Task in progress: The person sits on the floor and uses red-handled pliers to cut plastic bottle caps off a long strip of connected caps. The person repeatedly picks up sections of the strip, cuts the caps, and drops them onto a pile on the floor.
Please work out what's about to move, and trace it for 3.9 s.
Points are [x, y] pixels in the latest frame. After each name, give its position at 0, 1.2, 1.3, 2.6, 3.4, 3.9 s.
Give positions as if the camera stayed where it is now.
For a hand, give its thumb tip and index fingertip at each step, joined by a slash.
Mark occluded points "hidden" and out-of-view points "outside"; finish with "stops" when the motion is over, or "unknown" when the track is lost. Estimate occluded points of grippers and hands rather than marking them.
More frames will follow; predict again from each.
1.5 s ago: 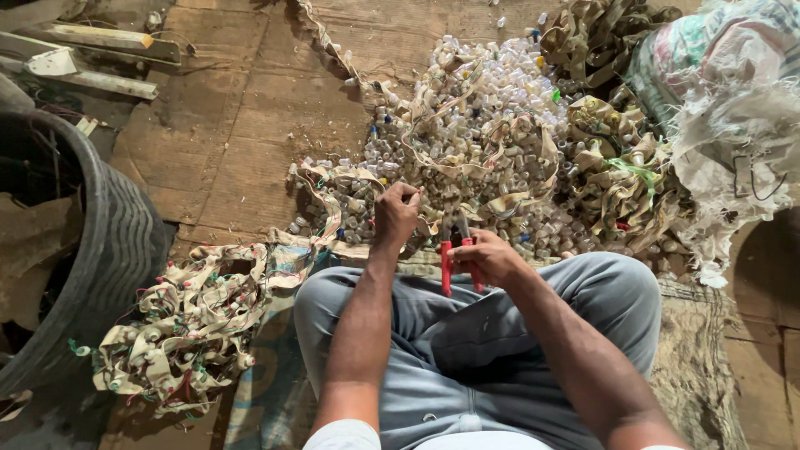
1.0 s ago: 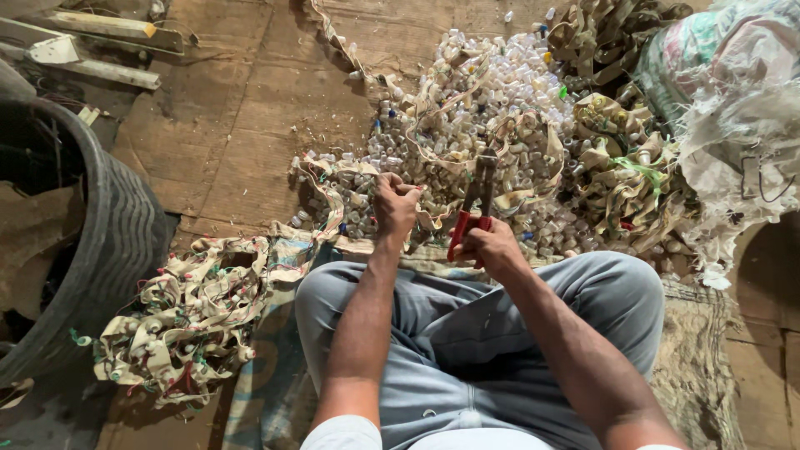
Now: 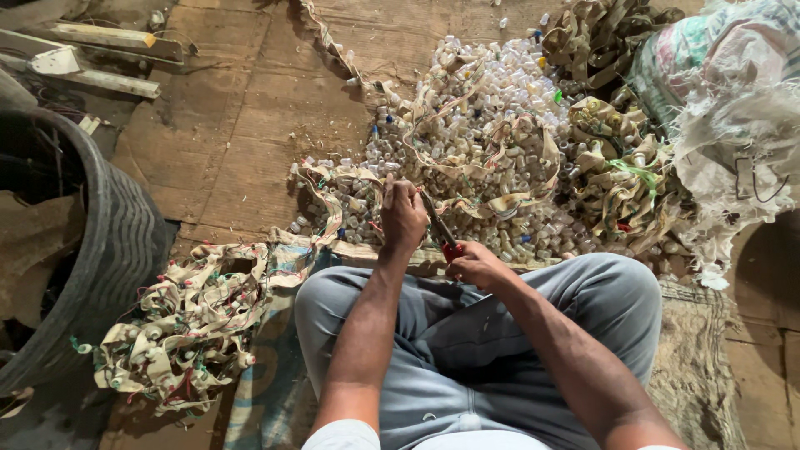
red-handled pliers: [441, 231] [447, 232] [445, 236] [454, 217] [480, 202] [466, 199]
long beige strip with plastic caps: [411, 195] [415, 196] [415, 197] [406, 197] [413, 204] [425, 211]
left hand: [416, 191]/[411, 190] [421, 193]/[415, 190] [420, 193]/[415, 190] [407, 178]/[398, 168] [412, 184]/[401, 170] [419, 190]/[416, 178]
right hand: [446, 271]/[448, 263] [453, 262]/[455, 258] [453, 265]/[454, 261] [450, 230]/[460, 247] [467, 224]/[469, 207] [458, 218]/[465, 190]

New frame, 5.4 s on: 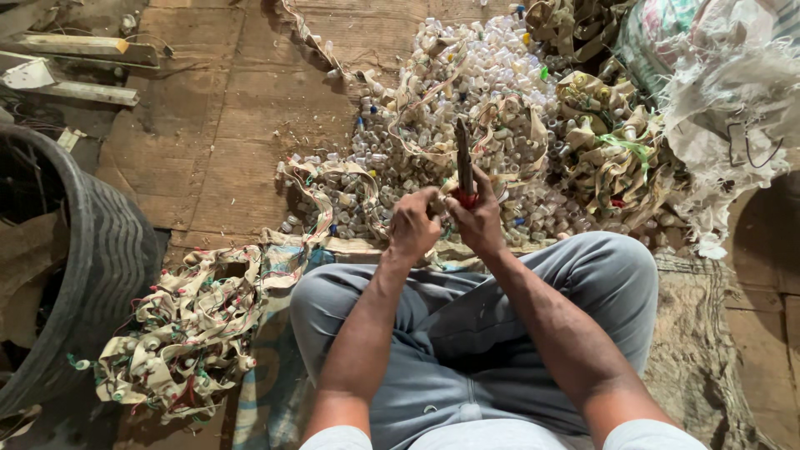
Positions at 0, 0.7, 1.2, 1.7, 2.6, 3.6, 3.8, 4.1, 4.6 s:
red-handled pliers: [465, 175] [480, 188] [460, 203] [454, 221] [443, 218] [450, 207] [452, 205] [453, 194] [479, 169]
long beige strip with plastic caps: [438, 202] [446, 194] [420, 189] [412, 188] [410, 184] [407, 185] [405, 185] [412, 190] [447, 209]
left hand: [436, 213]/[439, 195] [441, 208]/[447, 193] [419, 184]/[418, 183] [409, 175]/[407, 176] [400, 176]/[399, 173] [399, 172]/[400, 166] [398, 172]/[402, 168] [407, 178]/[411, 188] [446, 226]/[439, 226]
right hand: [448, 198]/[467, 162] [456, 193]/[466, 184] [454, 207]/[454, 198] [447, 218]/[448, 218] [456, 243]/[451, 234] [443, 220]/[448, 234] [446, 218]/[449, 228] [452, 211]/[446, 215] [457, 203]/[473, 183]

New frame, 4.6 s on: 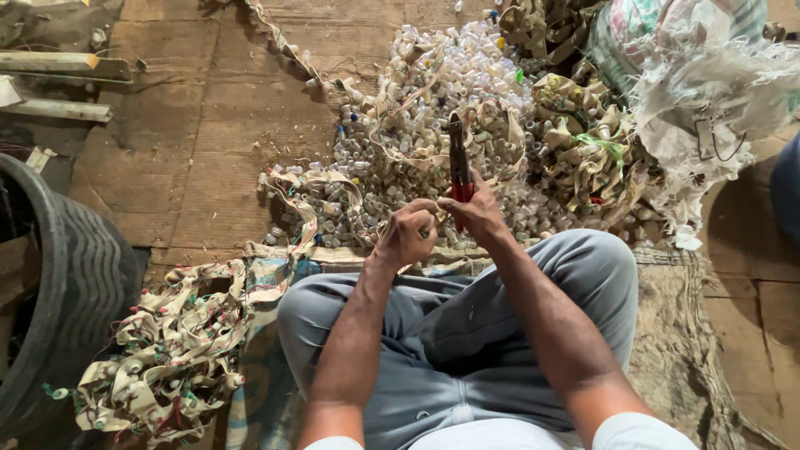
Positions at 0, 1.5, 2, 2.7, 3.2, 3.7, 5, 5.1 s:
red-handled pliers: [460, 169] [450, 189] [438, 201] [421, 220] [421, 219] [423, 214] [418, 221] [419, 220]
long beige strip with plastic caps: [431, 210] [406, 205] [392, 198] [385, 192] [388, 196] [386, 194] [386, 200] [389, 202]
left hand: [431, 227]/[424, 227] [409, 193]/[408, 192] [391, 181]/[392, 182] [381, 176]/[380, 177] [387, 181]/[387, 180] [384, 181]/[385, 178] [385, 173]/[395, 178] [388, 176]/[399, 183]
right hand: [440, 203]/[455, 182] [446, 197]/[445, 187] [441, 208]/[437, 198] [428, 254]/[427, 244] [429, 251]/[435, 242] [423, 230]/[435, 223] [425, 243]/[431, 249] [423, 241]/[429, 245]

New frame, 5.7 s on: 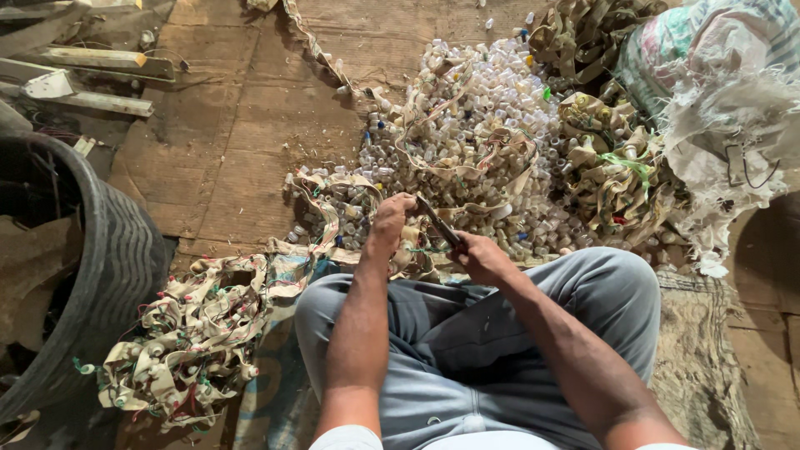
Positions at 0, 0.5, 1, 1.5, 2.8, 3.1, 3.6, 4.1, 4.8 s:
red-handled pliers: [444, 230] [441, 229] [468, 213] [460, 231] [475, 195] [464, 195] [483, 215] [479, 215] [476, 238]
long beige strip with plastic caps: [412, 215] [411, 215] [418, 213] [405, 213] [442, 207] [445, 211] [449, 213] [427, 212] [432, 208]
left hand: [417, 194]/[423, 198] [414, 190]/[421, 194] [418, 194]/[424, 198] [391, 181]/[399, 184] [436, 219]/[440, 206] [438, 226]/[444, 212] [441, 219]/[445, 212] [425, 204]/[426, 205] [429, 197]/[433, 193]
right hand: [452, 256]/[444, 242] [453, 253]/[448, 252] [458, 220]/[463, 236] [452, 229]/[452, 236] [451, 217]/[466, 199] [448, 216]/[457, 196] [466, 211]/[467, 211] [465, 220]/[469, 218] [467, 221]/[476, 225]

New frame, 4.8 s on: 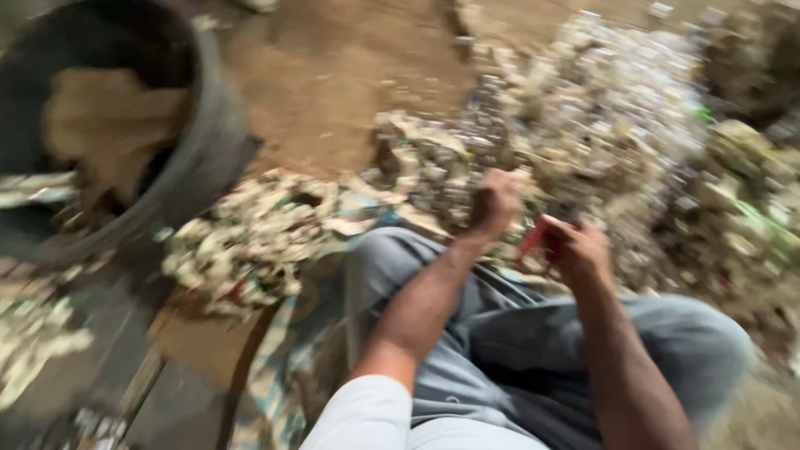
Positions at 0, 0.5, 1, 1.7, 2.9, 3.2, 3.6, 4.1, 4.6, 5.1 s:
red-handled pliers: [552, 235] [631, 179] [570, 198] [553, 220] [553, 215] [552, 215] [573, 219] [558, 225] [592, 199] [581, 204]
long beige strip with plastic caps: [520, 190] [525, 186] [521, 169] [523, 179] [527, 176] [523, 176] [512, 175] [505, 180] [543, 202] [533, 208]
left hand: [521, 178]/[526, 175] [522, 167]/[521, 166] [515, 158]/[514, 162] [518, 165]/[524, 170] [526, 167]/[526, 170] [517, 172]/[517, 169] [514, 160]/[516, 162] [498, 160]/[506, 158] [516, 195]/[525, 197] [534, 189]/[542, 188]
right hand: [550, 215]/[556, 222] [630, 196]/[630, 181] [553, 214]/[544, 214] [558, 244]/[560, 212] [544, 235]/[553, 217] [562, 225]/[566, 222] [560, 229]/[560, 239] [547, 238]/[544, 244] [562, 209]/[567, 205] [555, 213]/[564, 212]

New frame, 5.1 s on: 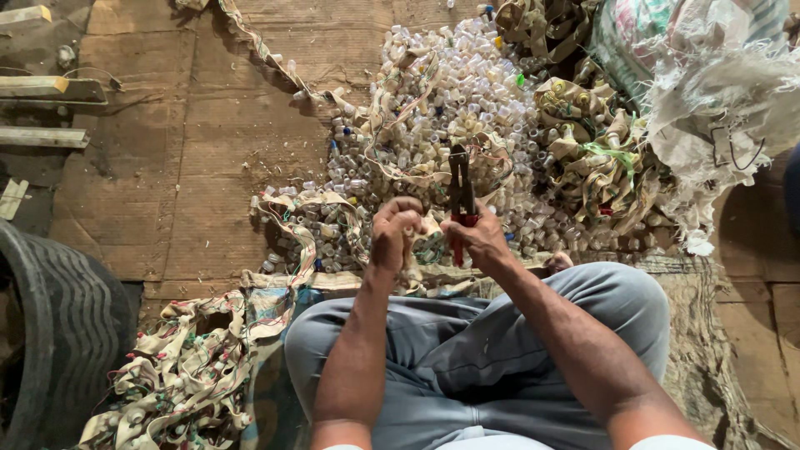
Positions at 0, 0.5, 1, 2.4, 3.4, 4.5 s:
red-handled pliers: [462, 202] [479, 191] [465, 212] [445, 233] [446, 236] [451, 230]
long beige strip with plastic caps: [422, 225] [439, 218] [431, 214] [414, 204] [412, 209] [415, 212]
left hand: [414, 210]/[421, 204] [429, 235]/[429, 224] [420, 207]/[422, 202] [405, 207]/[414, 178] [413, 205]/[418, 187] [410, 207]/[416, 191]
right hand: [444, 222]/[452, 214] [457, 211]/[467, 203] [452, 219]/[456, 216] [463, 257]/[448, 228] [455, 263]/[442, 239] [466, 255]/[451, 216]

